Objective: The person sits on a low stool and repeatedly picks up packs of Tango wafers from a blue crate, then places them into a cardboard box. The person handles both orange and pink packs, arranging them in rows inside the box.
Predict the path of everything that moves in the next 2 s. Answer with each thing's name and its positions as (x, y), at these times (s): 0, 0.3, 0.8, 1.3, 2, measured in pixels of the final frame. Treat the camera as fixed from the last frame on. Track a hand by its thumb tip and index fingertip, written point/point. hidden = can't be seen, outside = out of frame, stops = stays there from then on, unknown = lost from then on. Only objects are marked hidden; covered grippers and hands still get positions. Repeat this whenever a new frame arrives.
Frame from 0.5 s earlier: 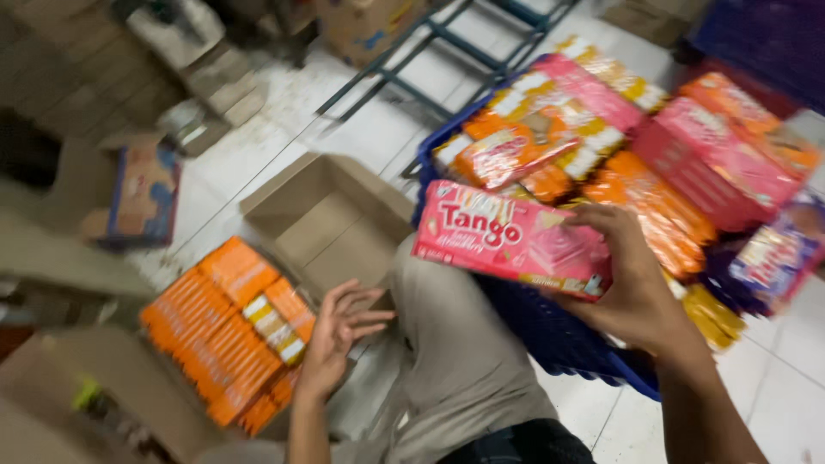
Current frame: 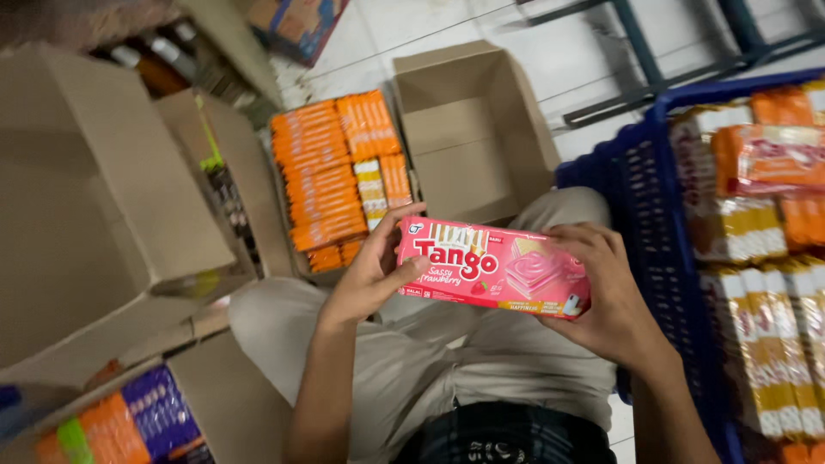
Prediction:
stack of pink Tango wafer packs: (494, 268) (420, 253) (396, 320) (357, 265) (363, 252)
left hand: (427, 258)/(426, 209) (352, 267)/(347, 230) (349, 337)/(356, 314) (336, 292)/(329, 254) (337, 277)/(337, 242)
right hand: (530, 309)/(553, 244) (488, 263)/(498, 181) (421, 296)/(412, 281) (385, 277)/(372, 246) (388, 259)/(376, 236)

